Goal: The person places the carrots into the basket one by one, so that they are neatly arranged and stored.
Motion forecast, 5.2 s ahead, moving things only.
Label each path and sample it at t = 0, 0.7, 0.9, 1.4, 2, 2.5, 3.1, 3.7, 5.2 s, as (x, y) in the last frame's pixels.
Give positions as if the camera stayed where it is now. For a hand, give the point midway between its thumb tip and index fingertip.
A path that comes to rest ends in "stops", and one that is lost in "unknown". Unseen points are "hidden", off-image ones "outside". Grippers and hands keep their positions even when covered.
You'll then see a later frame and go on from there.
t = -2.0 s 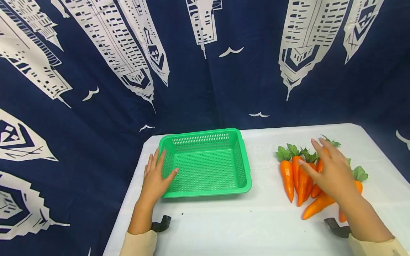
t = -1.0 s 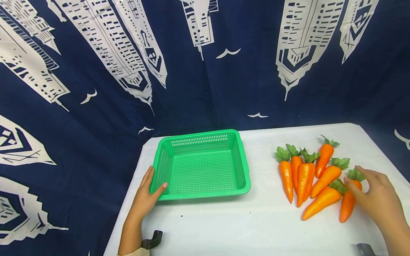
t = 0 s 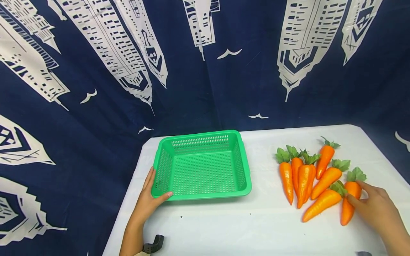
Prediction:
green plastic basket: (202, 166) (208, 168) (209, 169) (215, 171) (221, 173) (222, 173) (223, 173) (222, 173) hidden
orange carrot with green leaves: (350, 203) (355, 191) (348, 185) (318, 167) (292, 155) (269, 150) (241, 147) (227, 160) (231, 176)
right hand: (358, 191) (365, 178) (357, 171) (322, 152) (295, 140) (270, 134) (243, 133) (229, 147) (240, 140)

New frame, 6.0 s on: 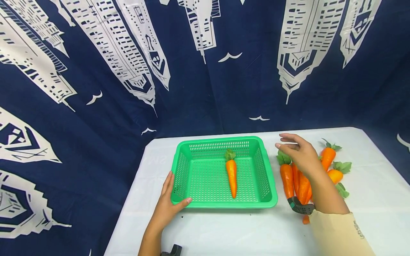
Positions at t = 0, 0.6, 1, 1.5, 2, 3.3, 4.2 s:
orange carrot with green leaves: (303, 188) (303, 188) (303, 188) (301, 187) (299, 183) (256, 150) (218, 160)
right hand: (282, 139) (310, 157) (310, 167) (308, 171) (305, 164) (264, 132) (220, 147)

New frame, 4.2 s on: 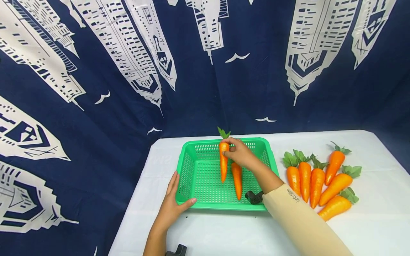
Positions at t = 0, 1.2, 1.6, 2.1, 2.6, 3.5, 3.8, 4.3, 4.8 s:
orange carrot with green leaves: (224, 161) (223, 181) stops
orange carrot with green leaves: (294, 181) (294, 181) (294, 181) (294, 181) (294, 181) (296, 187) (297, 187) (297, 183) (293, 167)
right hand: (226, 148) (225, 160) (231, 144) (259, 136) (284, 145) (293, 171) (293, 172) (295, 166) (293, 149)

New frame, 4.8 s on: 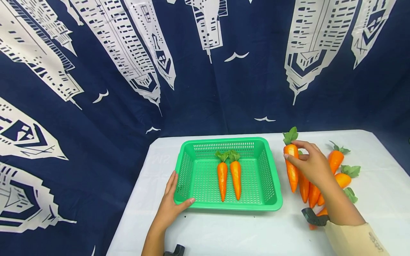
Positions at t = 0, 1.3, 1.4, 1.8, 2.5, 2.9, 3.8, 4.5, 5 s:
orange carrot with green leaves: (292, 166) (233, 152) (231, 154) (228, 163) (226, 174) (226, 179) stops
right hand: (292, 148) (235, 139) (234, 140) (232, 150) (231, 163) (232, 162) (249, 135) (302, 151) (331, 173)

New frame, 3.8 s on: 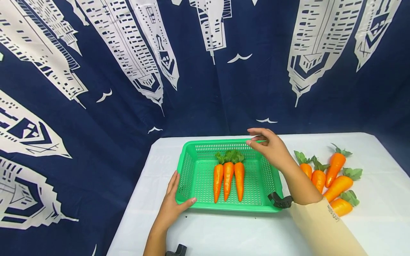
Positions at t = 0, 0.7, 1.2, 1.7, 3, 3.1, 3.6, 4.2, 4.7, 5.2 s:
orange carrot with green leaves: (340, 208) (340, 208) (340, 208) (340, 208) (342, 205) (340, 202) (312, 179) (291, 158) (264, 146) (243, 147)
right hand: (252, 136) (304, 153) (333, 175) (350, 195) (355, 192) (353, 188) (324, 165) (299, 142) (269, 131) (247, 130)

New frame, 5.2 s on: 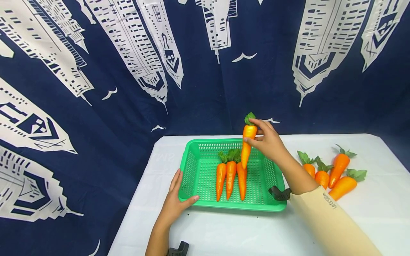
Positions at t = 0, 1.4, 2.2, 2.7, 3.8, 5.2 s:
orange carrot with green leaves: (247, 145) (242, 178) stops
right hand: (251, 130) (241, 166) (248, 147) (272, 138) (343, 165) (360, 179)

